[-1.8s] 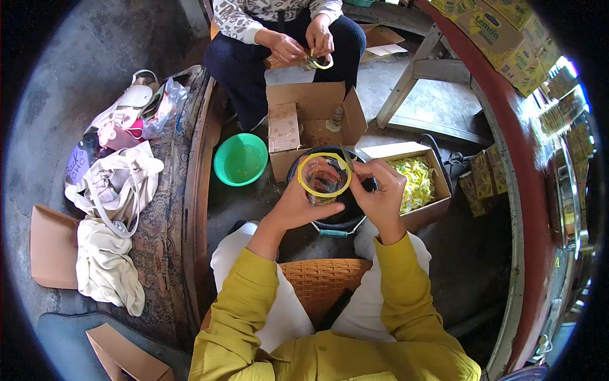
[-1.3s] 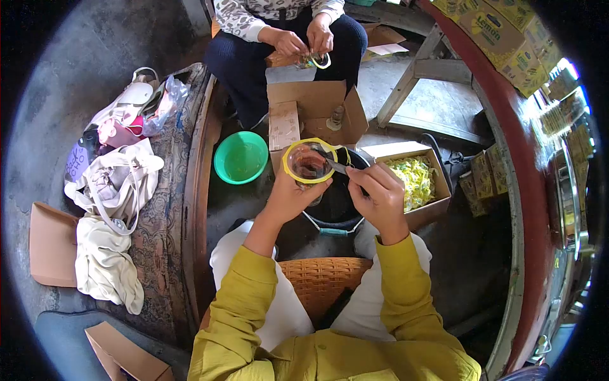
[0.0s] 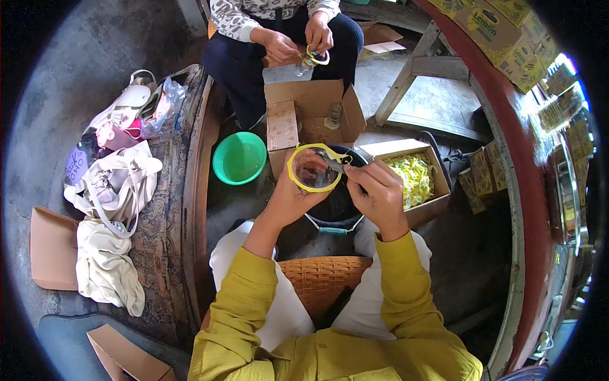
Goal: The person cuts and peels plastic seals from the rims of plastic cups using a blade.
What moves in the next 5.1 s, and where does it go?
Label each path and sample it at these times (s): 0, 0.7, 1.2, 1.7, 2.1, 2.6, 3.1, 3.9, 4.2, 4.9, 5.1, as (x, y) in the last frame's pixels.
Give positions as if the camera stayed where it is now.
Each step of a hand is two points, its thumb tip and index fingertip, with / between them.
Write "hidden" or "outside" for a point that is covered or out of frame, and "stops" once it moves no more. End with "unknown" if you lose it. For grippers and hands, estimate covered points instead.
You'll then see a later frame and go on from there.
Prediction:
small metal blade: (333, 163) (349, 160) (331, 162) (332, 164) (353, 158) (336, 160) (332, 162) (335, 163) (333, 162) (347, 157) (344, 161)

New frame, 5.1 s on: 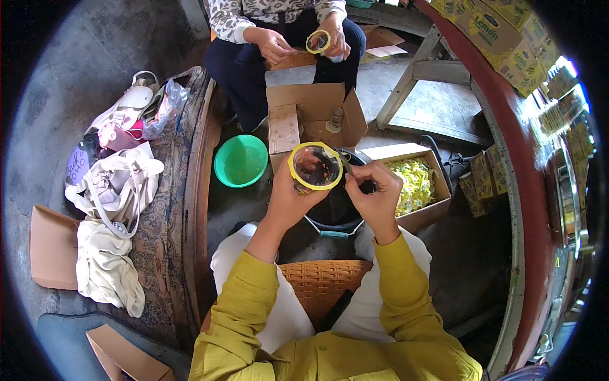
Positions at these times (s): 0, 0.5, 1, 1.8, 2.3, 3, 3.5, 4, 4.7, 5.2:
clear plastic cup with yellow rim: (315, 168) (317, 171) (322, 175) (317, 169) (324, 177) (325, 172) stops
small metal blade: (345, 165) (333, 164) (337, 165) (346, 162) (353, 160) stops
left hand: (330, 186)/(312, 152) (326, 190)/(314, 152) (329, 193)/(320, 156) (332, 188)/(316, 154) (337, 200)/(331, 161) (334, 191)/(319, 157) (338, 187)/(315, 153) (335, 190)/(319, 158) stops

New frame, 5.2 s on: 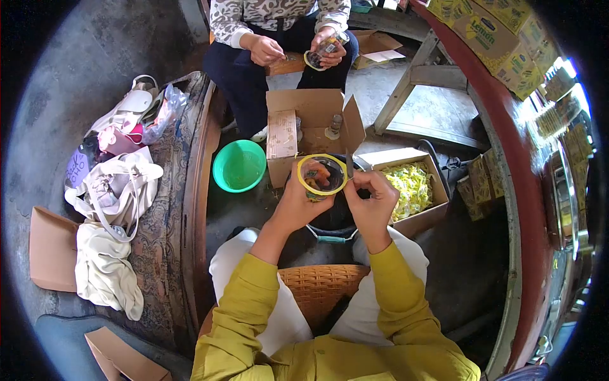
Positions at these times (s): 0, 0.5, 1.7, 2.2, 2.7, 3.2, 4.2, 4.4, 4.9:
clear plastic cup with yellow rim: (322, 177) (322, 179) (322, 181) (323, 190) (318, 173) (320, 175) (323, 188) (327, 189) (324, 177)
left hand: (333, 196)/(319, 164) (334, 200)/(321, 170) (332, 204)/(324, 170) (327, 215)/(331, 183) (329, 199)/(317, 156) (334, 196)/(316, 157) (325, 214)/(325, 171) (334, 213)/(331, 172) (338, 195)/(324, 160)

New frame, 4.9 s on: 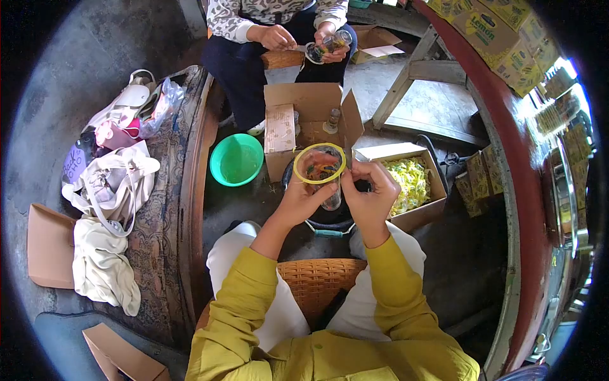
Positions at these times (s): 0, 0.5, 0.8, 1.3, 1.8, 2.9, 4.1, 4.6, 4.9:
small metal blade: (348, 158) (348, 160) (349, 159) (351, 158) (348, 160) (340, 163) (346, 156) (353, 156) (361, 154)
left hand: (336, 188)/(321, 152) (333, 187)/(319, 152) (334, 192)/(325, 159) (330, 193)/(324, 158) (330, 201)/(329, 170) (329, 203)/(327, 168) (334, 177)/(316, 144) (339, 196)/(331, 159) (335, 191)/(326, 155)
right hand: (345, 169)/(351, 165) (346, 171)/(351, 167) (348, 170)/(353, 166) (346, 170)/(353, 167) (346, 171)/(351, 166) (344, 174)/(347, 169) (346, 166)/(350, 161) (350, 168)/(356, 162) (358, 167)/(363, 163)

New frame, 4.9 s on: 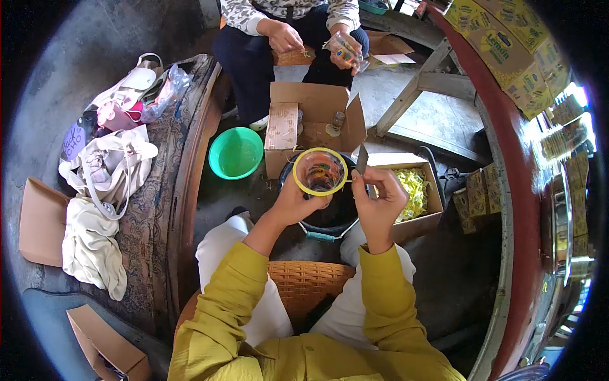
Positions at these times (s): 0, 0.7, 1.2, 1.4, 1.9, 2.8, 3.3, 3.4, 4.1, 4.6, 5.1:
clear plastic cup with yellow rim: (320, 172) (304, 169) (310, 175) (308, 167) (298, 155) (297, 156) (293, 153) (290, 151) (291, 156) (294, 157) (301, 160)
small metal blade: (362, 161) (417, 173) (405, 144) (380, 141) (350, 144) (329, 149) (337, 144) (335, 143) (314, 159) (315, 159) (319, 154)
left hand: (331, 195)/(326, 158) (317, 188)/(308, 154) (328, 196)/(312, 158) (323, 187)/(306, 148) (316, 170)/(285, 137) (314, 166)/(278, 140) (314, 165)/(275, 139) (312, 163)/(271, 137) (315, 168)/(270, 138) (316, 169)/(272, 140) (322, 169)/(284, 144)
right hand: (357, 174)/(363, 170) (414, 172)/(426, 159) (402, 148)/(424, 134) (376, 150)/(391, 130) (353, 160)/(353, 152) (332, 164)/(335, 161) (341, 161)/(341, 157) (340, 163)/(339, 158) (331, 170)/(335, 164) (331, 172)/(334, 153) (335, 167)/(344, 149)

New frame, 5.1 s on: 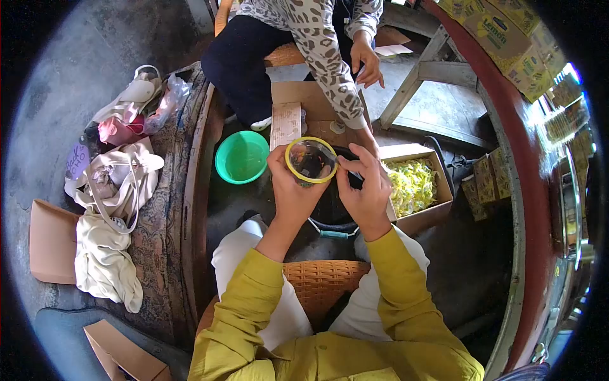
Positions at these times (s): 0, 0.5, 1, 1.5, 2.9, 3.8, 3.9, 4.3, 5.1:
clear plastic cup with yellow rim: (310, 161) (313, 164) (307, 161) (309, 163) (314, 165) (312, 169) (312, 168) (313, 171) (312, 178)
small metal blade: (328, 154) (328, 158) (340, 157) (328, 159) (346, 149) (341, 160) (338, 161) (329, 167) (333, 162)
left hand: (331, 168)/(292, 146) (331, 175)/(290, 148) (327, 174)/(286, 144) (326, 170)/(288, 146) (325, 175)/(299, 149) (325, 182)/(299, 147) (324, 181)/(300, 148) (321, 184)/(301, 150) (316, 195)/(304, 155)
right hand: (345, 166)/(353, 147) (344, 167)/(348, 146) (353, 164)/(366, 145) (350, 167)/(351, 150) (349, 168)/(349, 160) (346, 178)/(348, 172) (344, 180)/(345, 174) (341, 184)/(342, 180) (343, 178)/(343, 173)

